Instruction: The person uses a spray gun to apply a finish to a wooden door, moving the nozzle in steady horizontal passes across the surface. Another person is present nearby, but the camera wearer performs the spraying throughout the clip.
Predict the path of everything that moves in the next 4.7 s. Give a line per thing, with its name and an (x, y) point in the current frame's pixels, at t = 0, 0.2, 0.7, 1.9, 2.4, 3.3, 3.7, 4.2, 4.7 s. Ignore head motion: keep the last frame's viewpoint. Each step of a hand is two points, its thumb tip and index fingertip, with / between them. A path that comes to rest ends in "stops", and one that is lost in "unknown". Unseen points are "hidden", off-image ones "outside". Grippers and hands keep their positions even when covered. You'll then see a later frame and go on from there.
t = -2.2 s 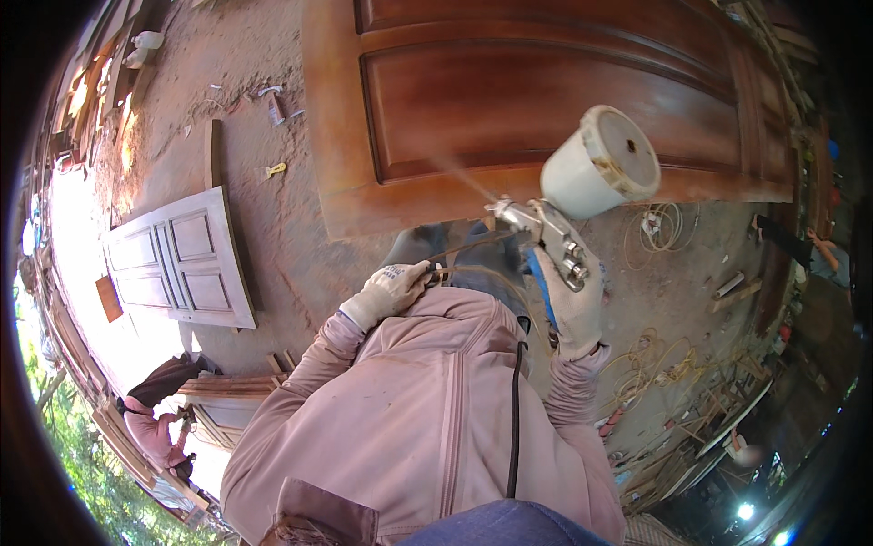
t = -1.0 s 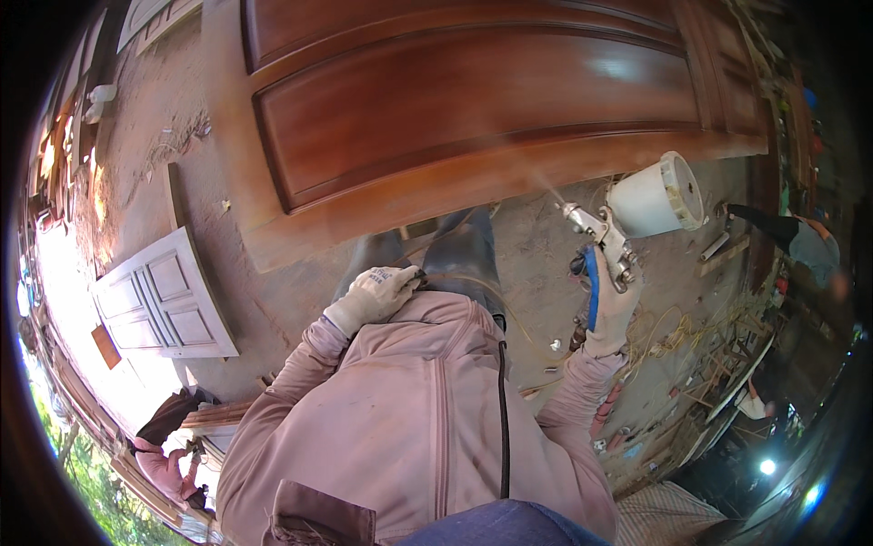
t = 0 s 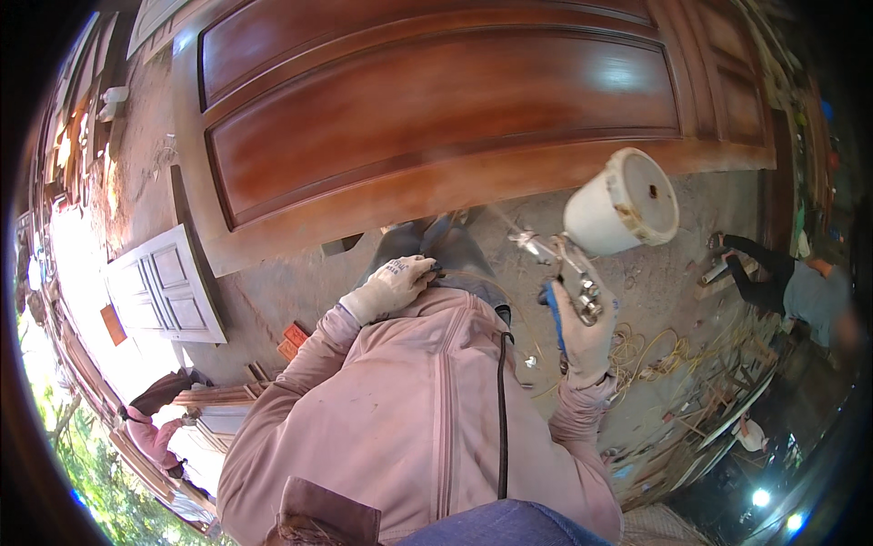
spray gun with white cup: (587, 229) (523, 201) (688, 224) (592, 170) (575, 146) (657, 114) (745, 147) (669, 134) (747, 176)
air hose: (491, 287) (470, 274) (495, 278) (469, 268) (444, 261) (542, 229) (624, 220) (604, 219) (631, 235)
left hand: (431, 277)/(433, 268) (418, 275)/(419, 265) (422, 270)/(424, 259) (390, 267)/(392, 251) (375, 266)/(376, 248) (442, 238)/(443, 226) (516, 227)/(512, 216) (512, 220)/(508, 208) (526, 219)/(522, 208)
right hand: (556, 286)/(568, 255) (506, 263)/(514, 224) (643, 233)/(657, 219) (549, 208)/(567, 177) (540, 182)/(551, 162) (630, 138)/(630, 126) (722, 151)/(726, 145) (659, 173)/(656, 152) (722, 181)/(726, 182)

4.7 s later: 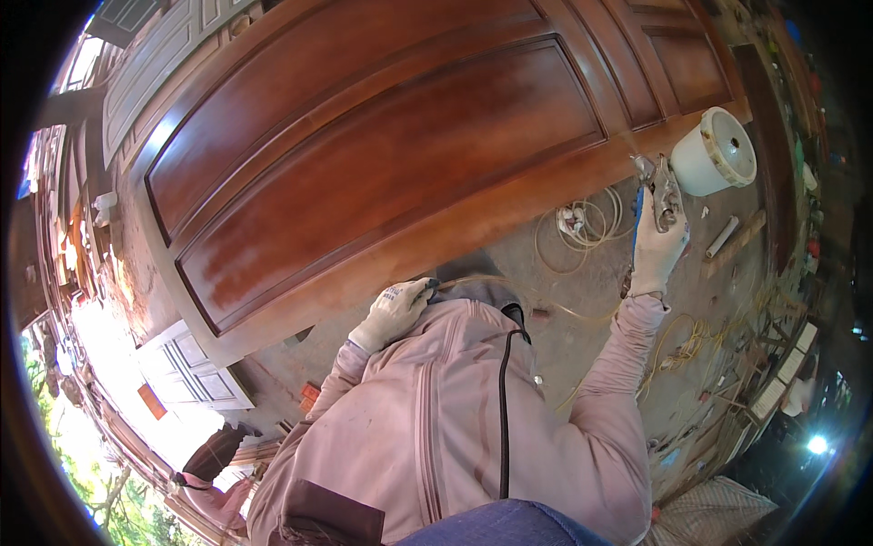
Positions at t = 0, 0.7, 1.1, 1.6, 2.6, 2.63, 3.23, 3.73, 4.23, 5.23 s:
spray gun with white cup: (685, 173) (652, 190) (629, 216) (690, 229) (570, 309) (557, 313) (661, 278) (689, 276) (617, 298) (521, 353)
air hose: (532, 293) (532, 303) (537, 308) (547, 310) (497, 370) (491, 371) (553, 373) (583, 366) (558, 376) (474, 405)
left hand: (428, 296)/(428, 282) (433, 298)/(434, 285) (438, 300)/(438, 288) (441, 302)/(441, 291) (432, 359)/(434, 346) (430, 363)/(431, 350) (472, 366)/(471, 355) (499, 364)/(497, 352) (485, 372)/(482, 358) (428, 401)/(426, 388)
right hand: (648, 193)/(658, 190) (627, 227)/(633, 211) (603, 261)/(610, 234) (651, 249)/(660, 233) (549, 350)/(556, 327) (540, 356)/(546, 333) (637, 303)/(641, 288) (663, 300)/(672, 281) (608, 338)/(608, 323) (513, 383)/(514, 359)

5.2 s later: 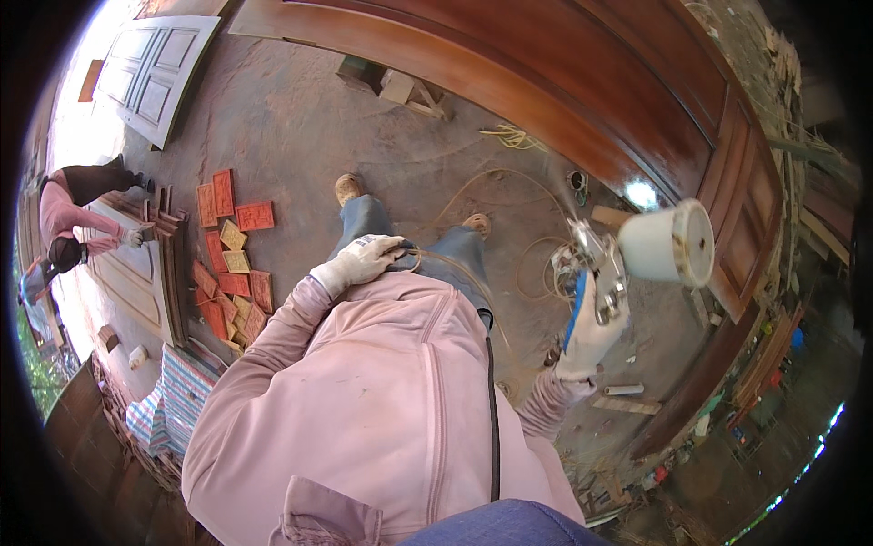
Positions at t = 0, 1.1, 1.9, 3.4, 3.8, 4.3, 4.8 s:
spray gun with white cup: (632, 251) (643, 279) (265, 25) (311, 155) (253, 82) (276, 25) outside
air hose: (480, 289) (407, 281) (228, 144) (218, 195) (197, 166) (192, 130) (258, 64)
left hand: (400, 255)/(403, 244) (334, 226)/(346, 218) (211, 154)/(224, 150) (209, 170)/(224, 166) (191, 154)/(204, 149) (184, 132)/(193, 130) (232, 99)/(251, 101)
right hand: (591, 277)/(608, 257) (592, 260)/(615, 260) (237, 72)/(249, 63) (279, 163)/(312, 155) (220, 130)/(241, 120) (247, 59)/(264, 50) outside

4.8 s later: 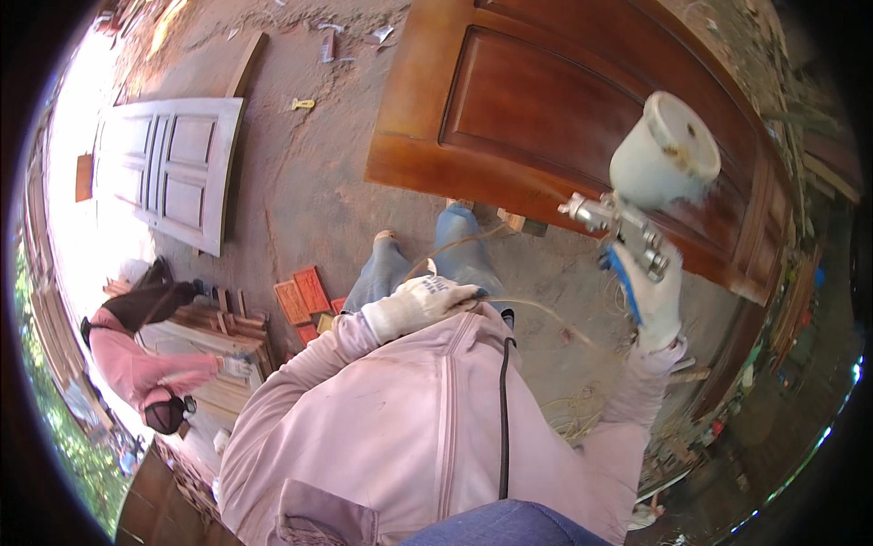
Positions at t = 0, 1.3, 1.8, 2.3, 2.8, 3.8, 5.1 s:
spray gun with white cup: (633, 191) (679, 179) (620, 210) outside outside outside outside
air hose: (548, 311) (600, 269) (530, 304) (622, 166) (637, 160) (631, 104) (616, 101)
left hand: (468, 306)/(471, 293) (518, 268)/(518, 259) (443, 285)/(454, 275) (508, 246)/(510, 232) (522, 248)/(525, 235) (537, 214)/(540, 202) (525, 223)/(528, 207)
right hand: (621, 244)/(624, 211) (675, 239)/(676, 207) (614, 272)/(619, 235) outside outside outside outside

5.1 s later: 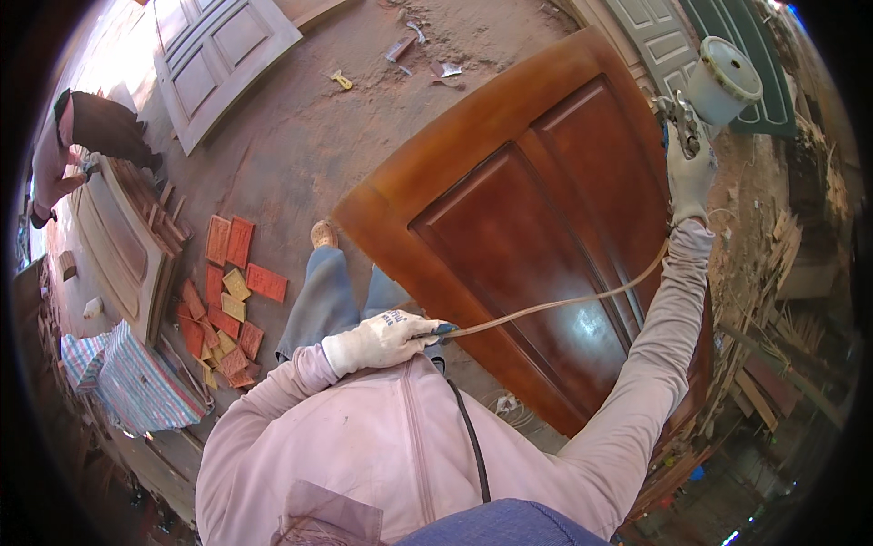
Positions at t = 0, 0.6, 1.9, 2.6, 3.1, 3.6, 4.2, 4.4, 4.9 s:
spray gun with white cup: (700, 104) (566, 186) (726, 113) (717, 115) (745, 238) (723, 152) (734, 269) (738, 207) (734, 119)
air hose: (573, 302) (524, 336) (599, 286) (589, 278) (579, 334) (575, 299) (568, 354) (581, 336) (595, 298)
left hand: (433, 342)/(445, 328) (419, 345)/(429, 332) (447, 332)/(457, 319) (429, 328)/(438, 316) (426, 328)/(435, 320) (409, 320)/(415, 315) (430, 337)/(438, 328) (430, 333)/(439, 324) (447, 330)/(459, 318)
right hand: (673, 127)/(678, 115) (571, 256)/(558, 206) (698, 117)/(699, 114) (703, 107)/(700, 109) (721, 212)/(722, 217) (706, 142)/(704, 141) (715, 255)/(716, 258) (718, 213)/(717, 203) (711, 124)/(719, 125)

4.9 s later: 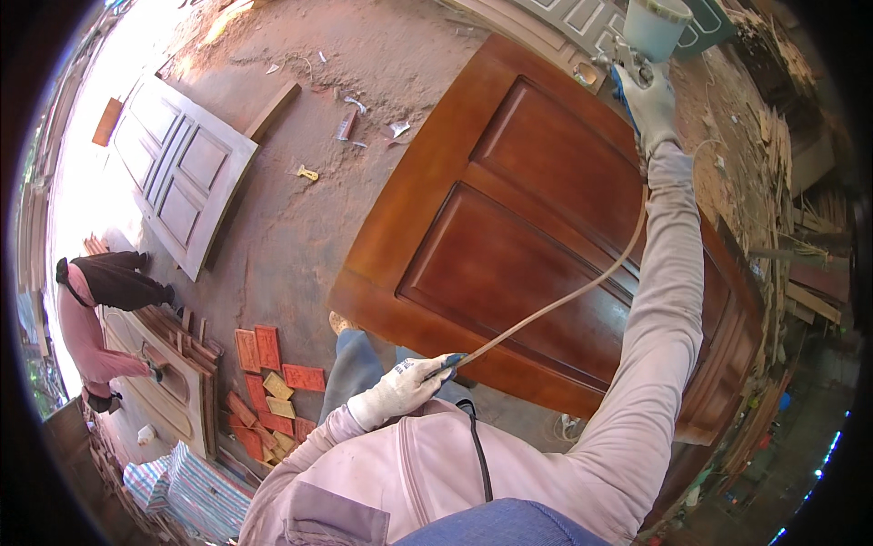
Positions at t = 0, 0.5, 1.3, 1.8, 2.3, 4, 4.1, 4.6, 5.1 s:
spray gun with white cup: (640, 49) (650, 74) (588, 210) (493, 207) (443, 354) (634, 503) (641, 513) (688, 480) (734, 435)
air hose: (573, 295) (571, 324) (518, 367) (483, 374) (423, 426) (590, 497) (600, 500) (627, 501) (673, 474)
left hand: (450, 374)/(460, 359) (455, 385)/(464, 370) (446, 397)/(455, 383) (434, 400)/(442, 385) (370, 418)/(378, 407) (568, 490)/(567, 479) (582, 491)/(582, 481) (584, 492)/(587, 484) (629, 479)/(628, 470)
right hand: (620, 67)/(630, 63) (634, 108)/(635, 101) (570, 273)/(568, 233) (508, 281)/(496, 240) (443, 407)/(442, 373) (606, 514)/(616, 509) (619, 518)/(629, 513) (669, 492)/(677, 482) (716, 448)/(723, 438)

